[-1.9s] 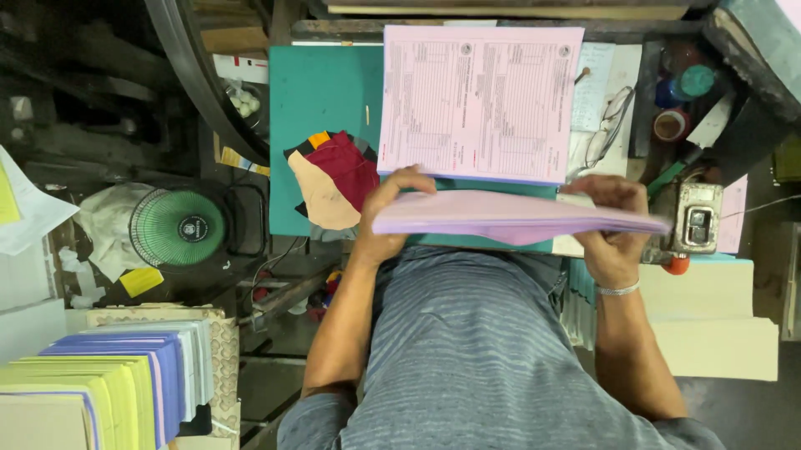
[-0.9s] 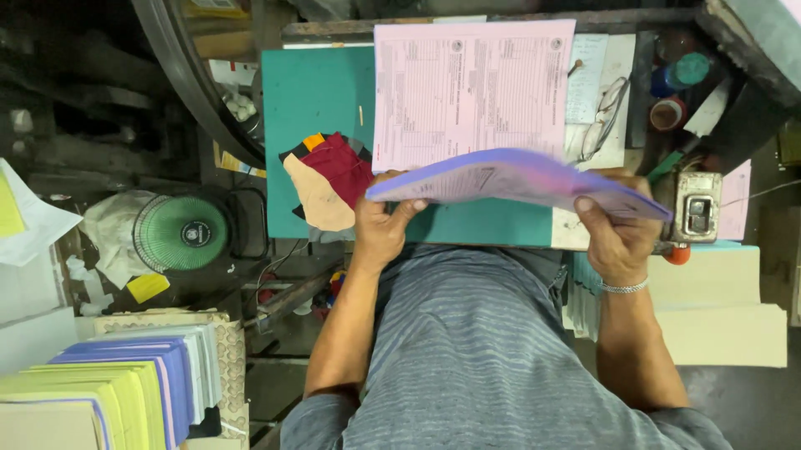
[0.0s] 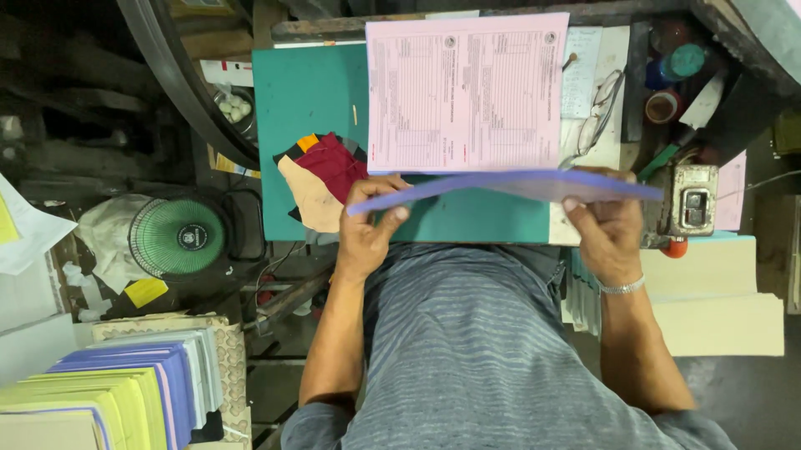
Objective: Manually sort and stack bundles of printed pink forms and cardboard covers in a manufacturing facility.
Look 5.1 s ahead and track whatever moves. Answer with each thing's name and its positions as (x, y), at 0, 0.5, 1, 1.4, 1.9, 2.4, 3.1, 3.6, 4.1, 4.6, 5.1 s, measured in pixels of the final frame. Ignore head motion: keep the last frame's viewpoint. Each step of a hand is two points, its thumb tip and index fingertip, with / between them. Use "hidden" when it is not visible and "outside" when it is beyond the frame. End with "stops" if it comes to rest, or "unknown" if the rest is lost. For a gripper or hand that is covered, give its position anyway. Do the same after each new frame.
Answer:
thin bundle of pink forms: (503, 188) (478, 88) (469, 85) (464, 93) hidden hidden hidden hidden hidden hidden hidden
thick stack of pink and purple forms: (466, 94) (468, 93) (470, 91) (464, 96) (469, 87) (471, 80) (468, 82) (464, 78) (467, 75) (467, 77) (461, 103)
beige cardboard cover: hidden hidden hidden hidden hidden (415, 164) (415, 164) (415, 164) (448, 160) (456, 163) (438, 211)
flat metal ruler: hidden hidden hidden hidden (422, 156) (425, 146) (463, 210) (614, 124) (614, 143) stops
left hand: (407, 204)/(394, 190) (396, 99)/(378, 75) (411, 179)/(369, 94) (397, 173)/(360, 104) (409, 147)/(351, 98) (410, 136)/(357, 102) (400, 159)/(365, 114) (368, 81)/(383, 89) (378, 77)/(388, 88) (381, 85)/(392, 93) (377, 111)/(379, 102)
right hand: (569, 200)/(588, 181) (551, 114)/(575, 77) (523, 179)/(571, 108) (545, 181)/(593, 138) (447, 213)/(441, 192) (432, 182)/(433, 151) (470, 219)/(460, 201) (602, 148)/(617, 133) (421, 180)/(413, 161) (435, 175)/(427, 149) (541, 235)/(528, 220)

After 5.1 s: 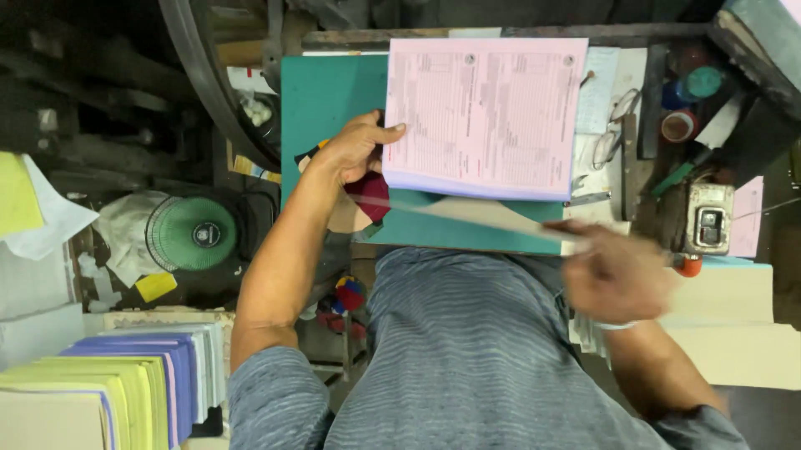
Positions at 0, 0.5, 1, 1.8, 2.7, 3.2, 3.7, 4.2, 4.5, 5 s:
thick stack of pink and purple forms: (483, 119) (486, 117) (488, 120) (476, 162) (532, 90) (520, 117) (522, 95) (521, 102) (520, 104) (492, 141)
beige cardboard cover: (476, 212) (487, 142) (494, 103) (483, 143) (529, 114) (519, 125) (530, 95) (540, 102) (519, 118) (487, 119)
left hand: (403, 122)/(404, 115) (378, 99)/(406, 113) (411, 129)/(409, 115) (399, 173)/(396, 145) (446, 131)/(423, 76) (439, 146)/(419, 104) (441, 143)/(427, 110) (437, 143)/(426, 113) (437, 143)/(426, 121) (432, 149)/(398, 122)
right hand: (557, 247)/(546, 232) (566, 164)/(552, 147) (467, 222)/(469, 213) (595, 145)/(549, 153) (582, 130)/(605, 96) (563, 147)/(588, 110) (568, 144)/(618, 86) (600, 136)/(673, 43) (567, 137)/(595, 103) (547, 139)/(560, 108)

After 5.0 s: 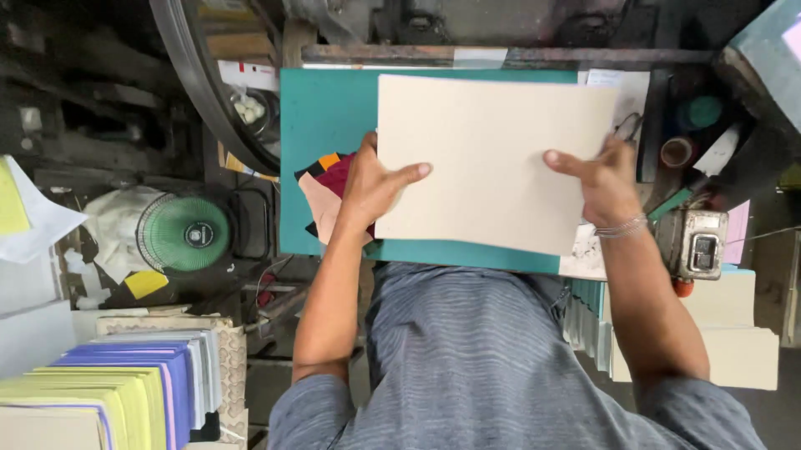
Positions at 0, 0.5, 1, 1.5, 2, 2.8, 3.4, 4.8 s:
thick stack of pink and purple forms: (488, 165) (470, 184) (476, 186) (478, 176) (500, 189) (460, 195) (474, 192) (461, 189)
beige cardboard cover: (488, 165) (470, 184) (476, 186) (478, 176) (500, 189) (460, 195) (474, 192) (461, 189)
maroon and peach cloth rag: (329, 198) (319, 216) (329, 226) stops
left hand: (428, 173)/(393, 142) (348, 175)/(347, 187) (464, 163)/(443, 102) (455, 165)/(447, 102) (463, 153)/(442, 93) (399, 178)/(395, 175) (411, 186)/(388, 168) (414, 178)/(409, 159)
right hand: (543, 164)/(556, 133) (523, 170)/(527, 153) (524, 168)/(532, 148) (436, 171)/(450, 103) (495, 149)/(548, 88) (504, 168)/(552, 107) (512, 164)/(559, 103) (502, 163)/(554, 102)

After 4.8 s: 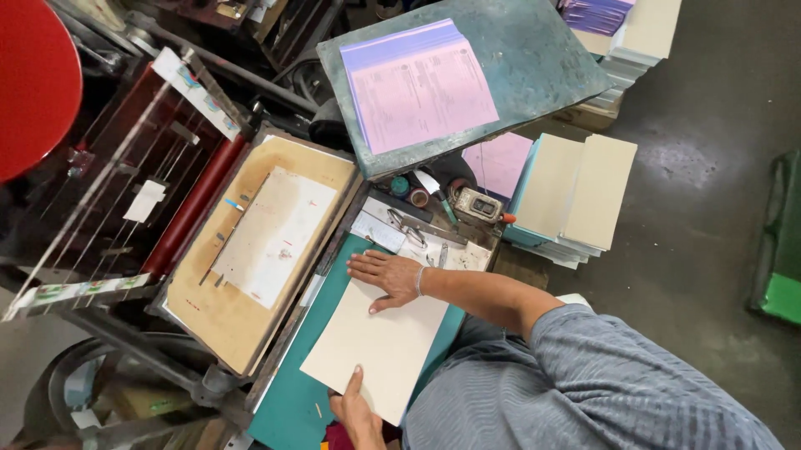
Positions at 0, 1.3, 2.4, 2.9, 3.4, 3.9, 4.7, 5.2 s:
thick stack of pink and purple forms: (379, 341) (366, 354) (340, 341) (383, 360) (387, 363) (386, 365) (379, 365) (376, 369)
beige cardboard cover: (379, 341) (366, 354) (356, 348) (383, 360) (387, 363) (386, 365) (379, 365) (376, 369)
left hand: (359, 369)/(346, 365) (340, 384)/(317, 371) (336, 385)/(320, 376) (352, 386)/(339, 376) (359, 395)/(345, 380) (358, 394)/(343, 378) (355, 392)/(344, 382) (353, 397)/(343, 387)
right hand: (371, 313)/(350, 269) (386, 308)/(389, 297) (392, 313)/(378, 278) (420, 330)/(417, 315) (424, 333)/(421, 318) (423, 331)/(424, 319) (417, 334)/(418, 319) (417, 341)/(415, 324)

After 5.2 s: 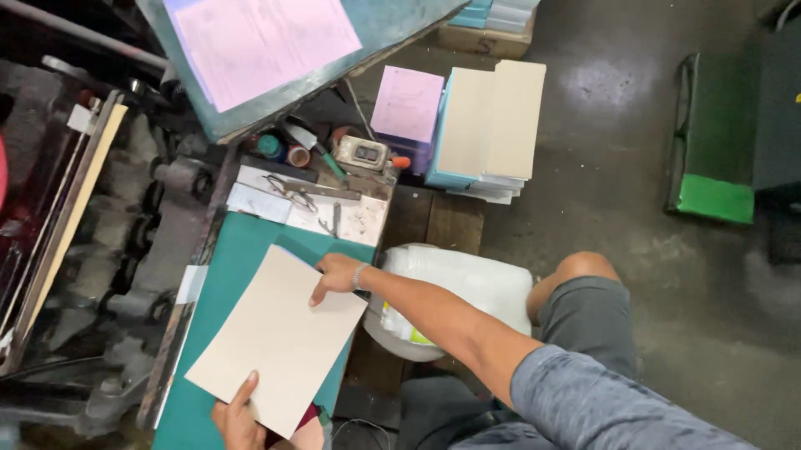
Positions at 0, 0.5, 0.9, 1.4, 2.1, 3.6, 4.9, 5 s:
thick stack of pink and purple forms: (278, 340) (317, 396) (590, 314) (770, 210) outside outside outside outside
beige cardboard cover: (278, 340) (317, 396) (596, 318) (774, 224) outside hidden hidden hidden
left hand: (257, 374)/(249, 366) (303, 435)/(271, 432) (590, 354)/(558, 343) (776, 225)/(768, 208) outside outside outside outside
right hand: (314, 303)/(316, 285) (366, 334)/(353, 313) (630, 295)/(614, 277) (746, 240)/(738, 225) outside outside outside outside

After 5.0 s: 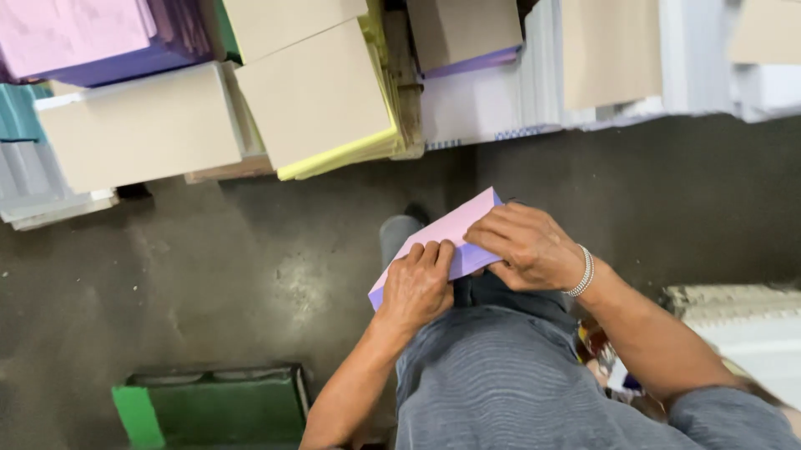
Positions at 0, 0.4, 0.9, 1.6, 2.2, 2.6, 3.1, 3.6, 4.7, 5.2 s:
thick stack of pink and purple forms: (441, 247) (436, 197) (444, 186) (439, 208) (437, 214) (437, 214) (435, 214) (437, 217) (427, 187) (372, 142)
beige cardboard cover: hidden hidden hidden hidden hidden hidden hidden hidden (436, 200) (375, 145)
beige cardboard cover: (464, 31) (464, 31) (464, 31) (464, 31) (445, 45) (450, 42) (410, 81) (350, 141) (361, 164) (361, 164)
left hand: (442, 275)/(446, 247) (436, 224)/(439, 198) (428, 214)/(424, 195) (425, 240)/(420, 225) (430, 248)/(420, 234) (429, 246)/(419, 234) (426, 244)/(417, 234) (428, 250)/(419, 241) (406, 229)/(382, 224) (327, 162)/(301, 163)
right hand: (491, 261)/(468, 233) (469, 206)/(454, 186) (463, 192)/(477, 143) (458, 97)/(462, 72) (466, 62)/(464, 57) (472, 57)/(467, 57) (488, 55)/(485, 64) (382, 153)/(369, 141) (468, 175)/(467, 161) (451, 101)/(444, 96)

